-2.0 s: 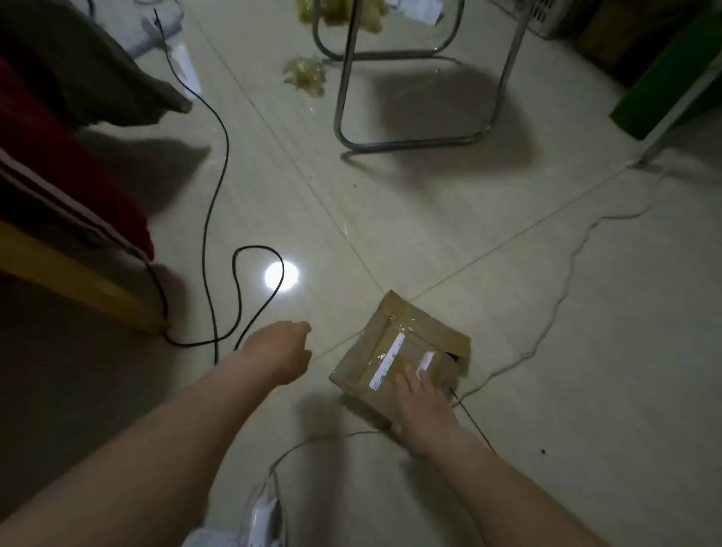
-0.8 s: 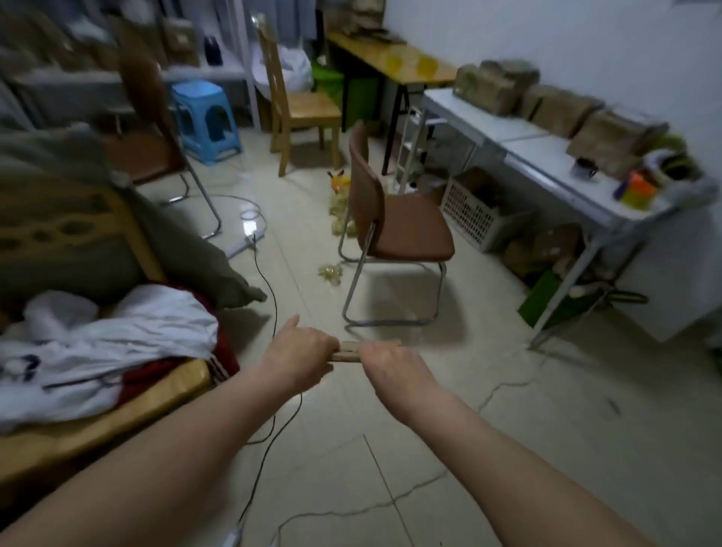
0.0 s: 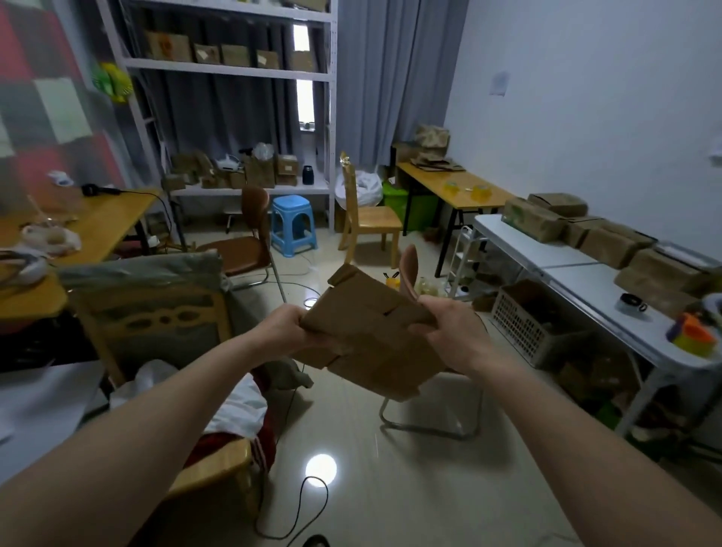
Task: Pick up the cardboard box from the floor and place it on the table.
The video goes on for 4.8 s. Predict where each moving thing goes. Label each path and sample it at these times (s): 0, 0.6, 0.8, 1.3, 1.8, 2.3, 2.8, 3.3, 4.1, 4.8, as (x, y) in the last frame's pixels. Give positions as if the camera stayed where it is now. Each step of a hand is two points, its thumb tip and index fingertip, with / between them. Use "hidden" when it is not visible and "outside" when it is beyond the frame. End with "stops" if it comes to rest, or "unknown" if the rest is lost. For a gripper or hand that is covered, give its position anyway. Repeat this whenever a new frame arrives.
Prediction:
small brown cardboard box: (367, 334) (354, 237) (354, 227) (363, 199) (357, 177) (358, 158) (384, 144) (403, 142) (430, 139) (452, 140)
left hand: (331, 343)/(331, 334) (343, 224)/(349, 221) (334, 216)/(338, 218) (342, 197)/(346, 198) (346, 176)/(350, 174) (351, 156)/(352, 156) (381, 142)/(380, 141) (403, 138)/(406, 137) (432, 131)/(435, 136) (453, 139)/(459, 140)
right hand: (409, 323)/(410, 324) (367, 225)/(365, 225) (374, 218)/(372, 213) (381, 190)/(379, 191) (360, 167)/(361, 162) (370, 158)/(373, 154) (397, 146)/(403, 137) (399, 141)/(406, 139) (430, 134)/(434, 136) (454, 137)/(454, 138)

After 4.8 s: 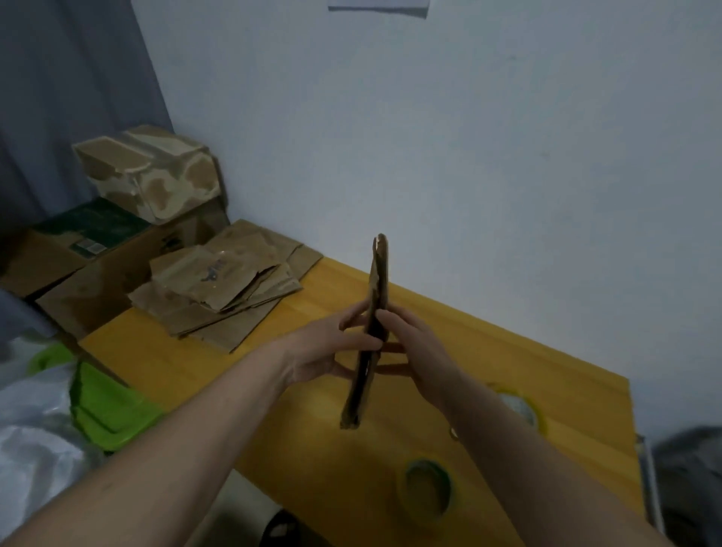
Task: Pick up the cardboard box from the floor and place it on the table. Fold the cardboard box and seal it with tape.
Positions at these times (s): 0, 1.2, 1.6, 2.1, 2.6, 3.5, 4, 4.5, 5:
small brown cardboard box: (370, 333) (356, 314) (358, 327) (315, 375) (305, 390) (305, 390) (314, 385) (317, 389) (305, 393)
left hand: (385, 346)/(387, 302) (339, 286)/(341, 281) (354, 316)/(351, 284) (314, 330)/(301, 295) (298, 385)/(314, 340) (329, 383)/(337, 319) (321, 388)/(318, 317) (322, 387)/(322, 323) (305, 405)/(312, 324)
right hand: (374, 312)/(365, 305) (375, 320)/(373, 320) (382, 331)/(378, 327) (341, 370)/(356, 367) (351, 373)/(365, 357) (321, 369)/(340, 332) (348, 355)/(371, 321) (323, 364)/(351, 347) (325, 364)/(351, 346)

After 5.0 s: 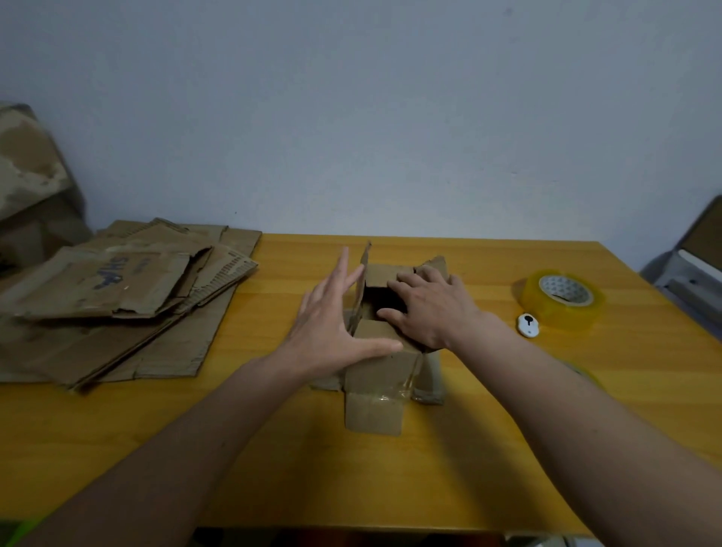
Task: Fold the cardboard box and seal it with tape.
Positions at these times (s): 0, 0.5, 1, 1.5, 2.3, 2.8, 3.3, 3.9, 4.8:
small brown cardboard box: (381, 344) (390, 342) (391, 360) (391, 362) (399, 370) (402, 363) (400, 371) stops
yellow tape roll with green core: (579, 378) (579, 378) (579, 378) (579, 378) (579, 378) (566, 392) (517, 315) (428, 317) (412, 289)
left hand: (406, 347)/(349, 244) (406, 360)/(376, 290) (397, 413)/(385, 322) (405, 367)/(369, 295) (402, 368)/(396, 309) (418, 348)/(423, 310) (472, 349)/(452, 289) (384, 289)/(381, 293) (326, 297)/(329, 303)
right hand: (376, 307)/(389, 278) (439, 267)/(427, 265) (405, 338)/(386, 310) (433, 319)/(437, 293) (458, 331)/(447, 307) (510, 398)/(535, 374) (499, 329)/(502, 296) (433, 359)/(428, 295) (440, 291)/(443, 270)

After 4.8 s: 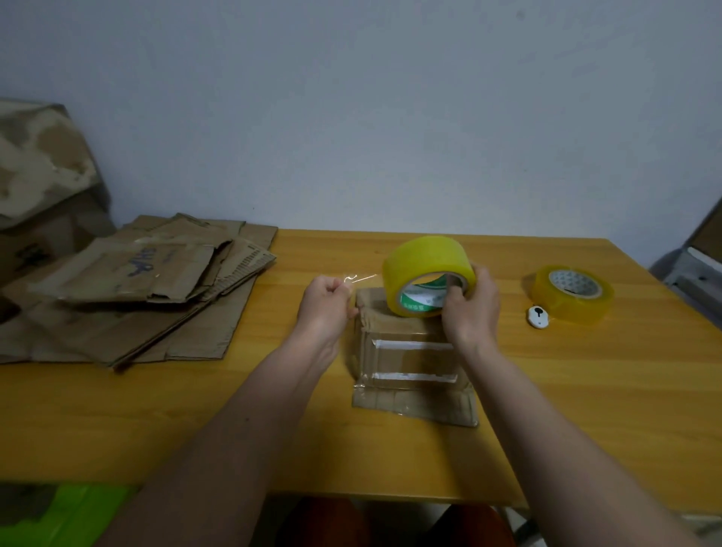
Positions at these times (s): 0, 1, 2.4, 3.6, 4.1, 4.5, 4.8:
small brown cardboard box: (411, 352) (411, 352) (425, 356) (394, 313) (400, 295) (410, 290) (427, 282)
yellow tape roll with green core: (429, 276) (412, 281) (475, 280) (495, 341) (456, 373) (448, 364) (452, 356)
left hand: (347, 285)/(350, 289) (347, 313)/(336, 327) (448, 338)/(390, 263) (435, 335)/(438, 282) (392, 317)/(421, 279) (442, 325)/(431, 271) (447, 326)/(442, 271)
right hand: (456, 280)/(458, 260) (437, 274)/(441, 268) (492, 274)/(500, 259) (486, 318)/(479, 326) (445, 339)/(437, 358) (471, 323)/(464, 340) (532, 308)/(540, 311)

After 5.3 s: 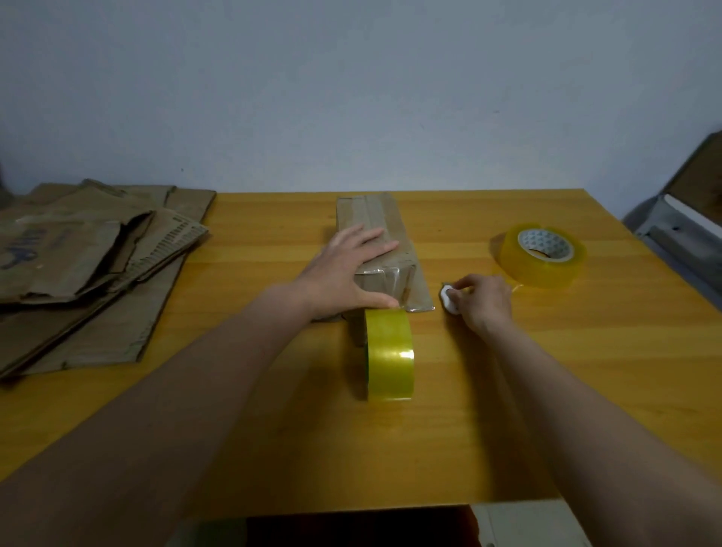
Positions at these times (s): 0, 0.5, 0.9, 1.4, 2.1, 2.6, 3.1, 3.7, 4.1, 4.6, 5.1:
small brown cardboard box: (378, 254) (378, 259) (372, 259) (371, 259) (367, 256) (365, 273) (342, 308) (340, 308) (343, 302) (344, 304) (336, 307)
yellow tape roll with green core: (389, 353) (390, 361) (390, 362) (388, 354) (388, 353) (318, 340) (251, 279) (244, 280) (243, 277) (238, 271) (235, 284)
small white box cutter: (450, 299) (467, 291) (390, 297) (391, 307) (455, 350) stops
left hand: (399, 304)/(396, 240) (393, 307)/(378, 257) (385, 310)/(372, 255) (375, 306)/(375, 258) (371, 307)/(362, 247) (299, 288)/(294, 269) (340, 289)/(315, 253) (338, 300)/(317, 254) (338, 304)/(313, 254) (336, 309)/(315, 255) (332, 301)/(284, 228)
right hand: (450, 287)/(454, 285) (459, 293)/(470, 287) (397, 302)/(380, 281) (398, 303)/(382, 294) (374, 284)/(369, 246) (366, 283)/(369, 250) (333, 323)/(342, 267) (344, 293)/(337, 268) (328, 251)/(333, 225) (315, 227)/(332, 244) (342, 326)/(332, 274)

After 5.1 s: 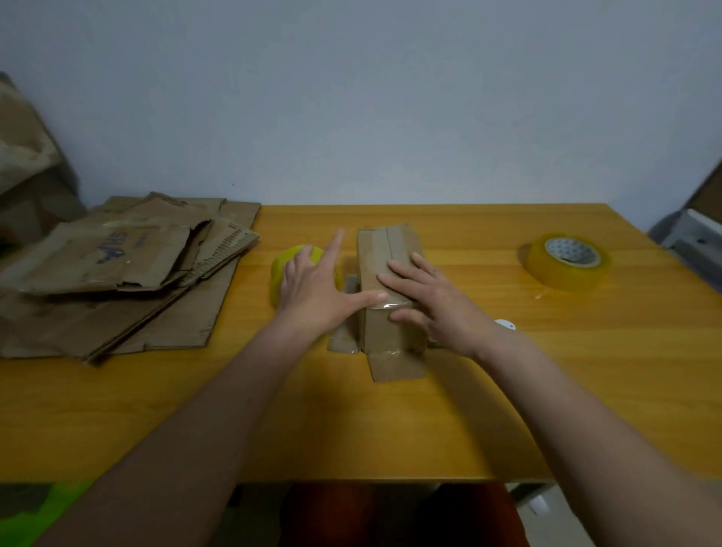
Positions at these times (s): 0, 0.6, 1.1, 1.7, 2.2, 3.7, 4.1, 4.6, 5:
small brown cardboard box: (390, 293) (396, 329) (396, 329) (396, 329) (396, 329) (416, 265) (432, 268) (445, 264) (457, 261)
yellow tape roll with green core: (298, 275) (316, 267) (443, 266) (489, 299) (500, 302) (416, 336) (415, 342) (415, 349) (413, 356)
small white box cutter: (505, 325) (505, 325) (505, 325) (505, 325) (505, 325) (505, 325) (496, 320) (487, 315) (428, 269)
left hand: (383, 291)/(339, 228) (278, 212)/(176, 120) (376, 286)/(375, 278) (339, 281)/(336, 282) (335, 269)/(331, 275) (412, 281)/(367, 259) (412, 301)/(382, 239) (415, 307)/(392, 237) (417, 308)/(385, 223)
right hand: (391, 314)/(381, 269) (303, 319)/(349, 231) (479, 277)/(490, 222) (527, 326)/(522, 252) (539, 304)/(501, 235) (409, 320)/(401, 304) (444, 303)/(436, 323) (475, 321)/(477, 316) (428, 273)/(417, 254)

